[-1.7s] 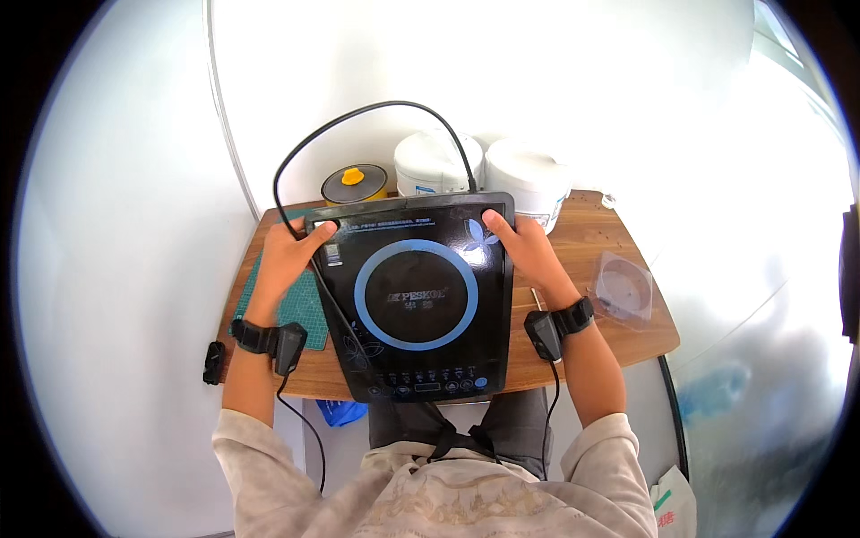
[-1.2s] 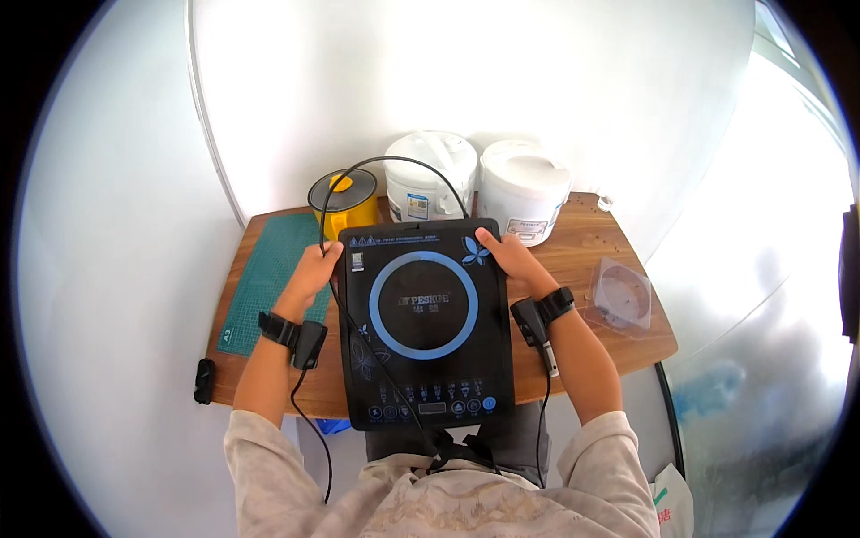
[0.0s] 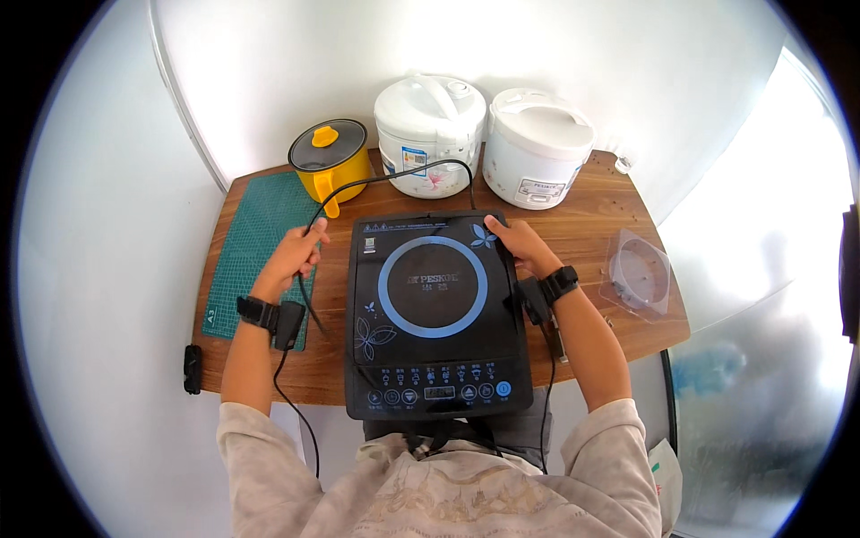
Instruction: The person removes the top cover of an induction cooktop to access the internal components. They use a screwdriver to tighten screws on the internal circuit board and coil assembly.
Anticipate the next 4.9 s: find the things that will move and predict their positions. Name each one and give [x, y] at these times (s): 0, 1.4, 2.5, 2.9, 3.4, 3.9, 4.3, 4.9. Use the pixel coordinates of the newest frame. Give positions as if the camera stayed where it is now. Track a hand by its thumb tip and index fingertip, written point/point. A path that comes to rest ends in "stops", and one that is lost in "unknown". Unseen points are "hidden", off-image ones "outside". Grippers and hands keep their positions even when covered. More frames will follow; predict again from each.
black cooktop top cover with blue ring: [435, 312] [434, 311] [476, 316] [426, 319] [228, 319] [222, 309] [241, 303] [242, 300]
left hand: [322, 218]/[321, 246] [362, 336]/[342, 338] [397, 365]/[384, 336] [342, 391]/[316, 355] [179, 413]/[164, 391] [167, 339]/[168, 333] [191, 322]/[192, 320] [196, 329]/[188, 310]
right hand: [485, 221]/[496, 243] [502, 363]/[521, 324] [561, 396]/[582, 350] [533, 407]/[551, 350] [489, 393]/[484, 353] [511, 378]/[509, 347] [510, 375]/[508, 346] [518, 380]/[517, 352]

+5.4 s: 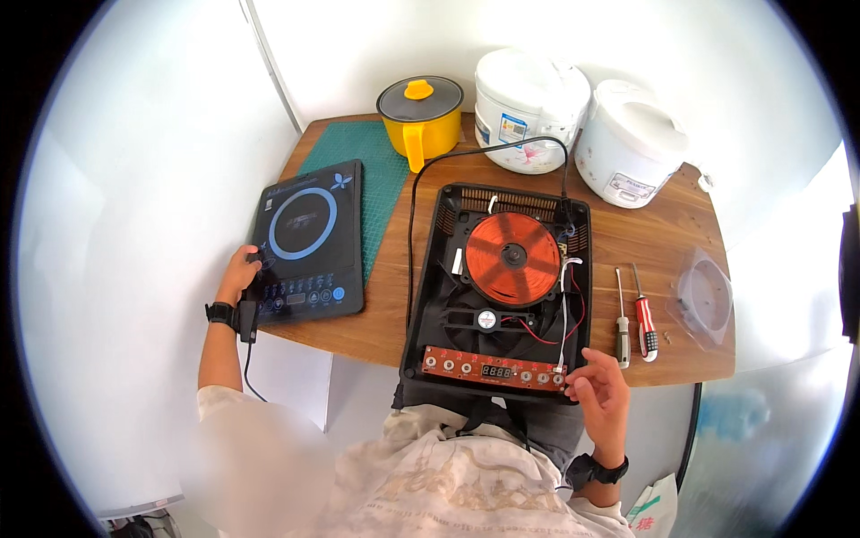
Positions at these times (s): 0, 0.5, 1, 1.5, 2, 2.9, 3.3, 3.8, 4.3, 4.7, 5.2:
black cooktop top cover with blue ring: [304, 245] [309, 241] [326, 224] stops
black cooktop base with copper coil: [503, 289] [503, 289] [503, 289] [515, 290] [516, 288] [515, 289] [517, 289] [519, 290] stops
left hand: [258, 265]/[255, 250] [266, 253]/[260, 241] [396, 312]/[403, 289] [457, 257]/[462, 235] [461, 224]/[468, 210] [463, 234]/[460, 210] [472, 272]/[467, 231] [542, 277]/[557, 255] [539, 274]/[555, 247] [546, 270]/[559, 249] [532, 272]/[547, 252]
right hand: [577, 380]/[583, 352] [578, 381]/[582, 355] [591, 384]/[594, 369] [565, 382]/[579, 353] [563, 383]/[576, 357] [562, 382]/[574, 355] stops

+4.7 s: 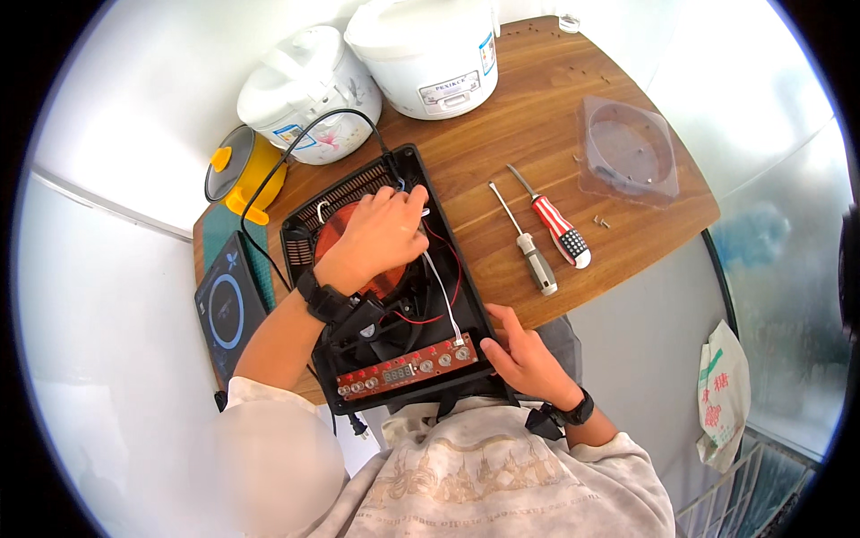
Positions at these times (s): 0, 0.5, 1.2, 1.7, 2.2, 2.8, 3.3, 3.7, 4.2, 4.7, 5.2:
left hand: [416, 233]/[416, 204] [411, 241]/[414, 211] [411, 241]/[416, 196] [408, 241]/[409, 194] [408, 240]/[405, 194] [407, 238]/[404, 197] [411, 251]/[415, 201] [366, 283]/[368, 234] [350, 295]/[333, 247] [345, 287]/[334, 249] [327, 239]/[327, 218]
right hand: [483, 345]/[487, 306] [484, 344]/[487, 307] [484, 344]/[486, 306] [485, 342]/[485, 307] [483, 341]/[484, 306] [483, 341]/[483, 307] [484, 341]/[485, 306] [484, 343]/[485, 307] [487, 340]/[491, 305] [497, 335]/[498, 303] [507, 328]/[509, 297]

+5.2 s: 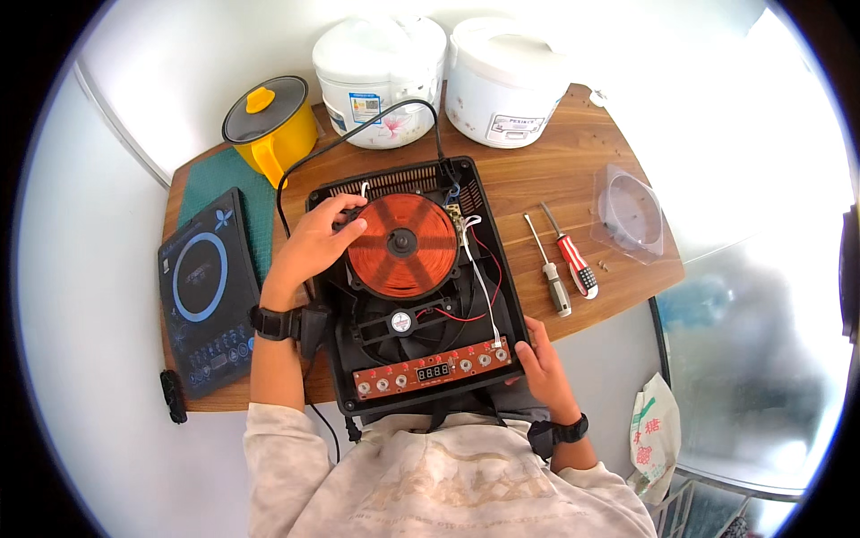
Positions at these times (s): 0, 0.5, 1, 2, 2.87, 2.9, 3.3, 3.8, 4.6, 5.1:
grey-handled screwdriver: [551, 272] [551, 272] [551, 272] [548, 270] [558, 281] [557, 280] [588, 282] [459, 239] [419, 229] [424, 229]
left hand: [362, 223]/[362, 202] [361, 236]/[365, 212] [355, 232]/[360, 211] [352, 227]/[360, 212] [352, 230]/[364, 217] [353, 230]/[363, 217] [374, 243]/[369, 216] stops
right hand: [518, 343]/[518, 316] [523, 342]/[522, 316] [562, 323]/[567, 305] [552, 299]/[566, 281] [565, 301]/[574, 290] [565, 301]/[574, 291] [605, 297]/[609, 285] [477, 217]/[474, 208] [422, 240]/[411, 199] [421, 236]/[419, 199]

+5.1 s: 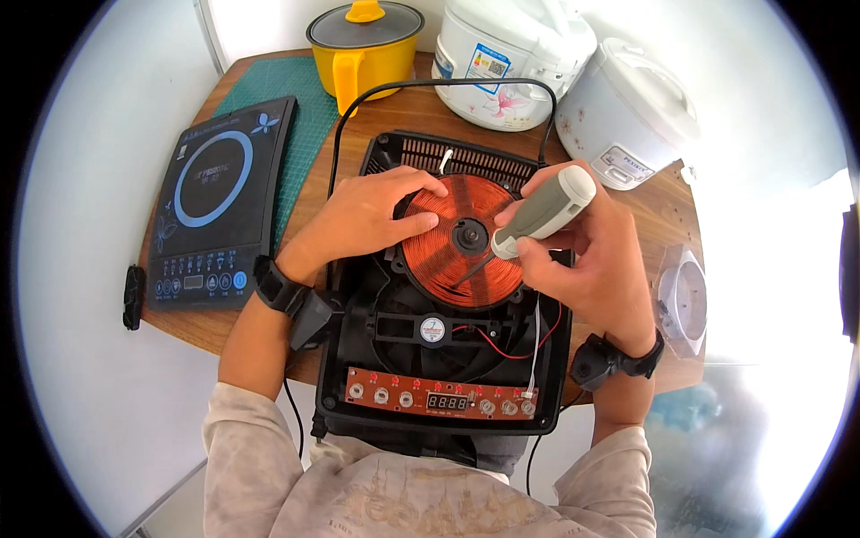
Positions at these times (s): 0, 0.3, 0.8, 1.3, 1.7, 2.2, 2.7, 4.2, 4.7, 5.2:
black cooktop base with copper coil: [453, 280] [453, 280] [453, 280] [453, 280] [453, 280] [453, 280] [458, 277] [471, 294] [465, 287] [471, 258]
grey-handled screwdriver: [517, 234] [526, 241] [528, 241] [537, 225] [547, 223] [568, 224] [632, 328] [631, 380] [626, 382] [635, 372]
right hand: [516, 242]/[529, 196] [521, 253]/[541, 199] [525, 255]/[539, 202] [541, 242]/[552, 192] [550, 235]/[560, 191] [567, 232]/[585, 191] [636, 337]/[661, 301] [633, 393]/[659, 358] [628, 395]/[655, 361] [638, 383]/[676, 346]

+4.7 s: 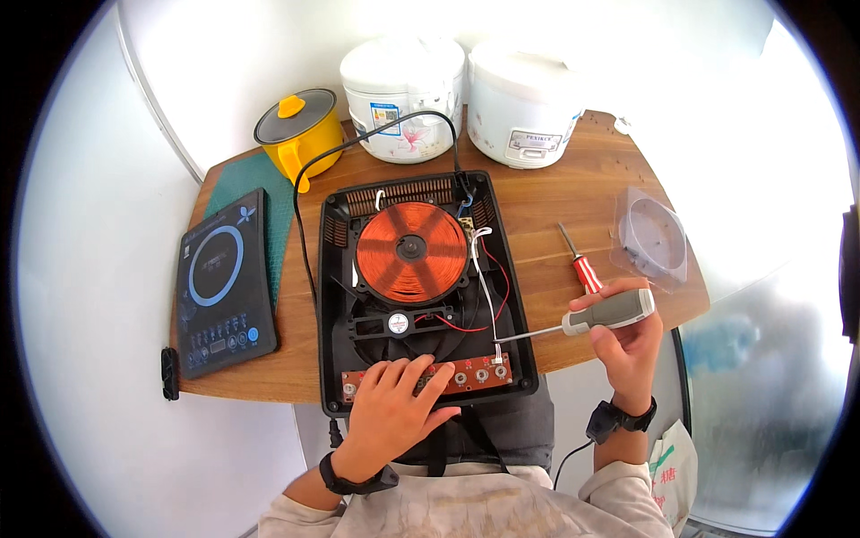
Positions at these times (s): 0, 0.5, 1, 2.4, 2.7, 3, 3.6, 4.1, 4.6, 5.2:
black cooktop base with copper coil: [419, 289] [418, 266] stops
grey-handled screwdriver: [583, 320] [584, 306] [600, 318] [610, 337] [597, 341] [592, 342] [586, 331] [560, 321] [552, 325] [543, 345]
left hand: [454, 410]/[449, 368] [451, 375]/[444, 334] [449, 373]/[447, 333] [490, 366]/[488, 327] stops
right hand: [592, 332]/[603, 290] [593, 316]/[614, 267] [606, 325]/[650, 275] [614, 342]/[675, 309] [597, 346]/[657, 310] [592, 349]/[650, 317] [594, 326]/[640, 292] [575, 323]/[618, 261] [571, 335]/[611, 278] [556, 368]/[591, 343]

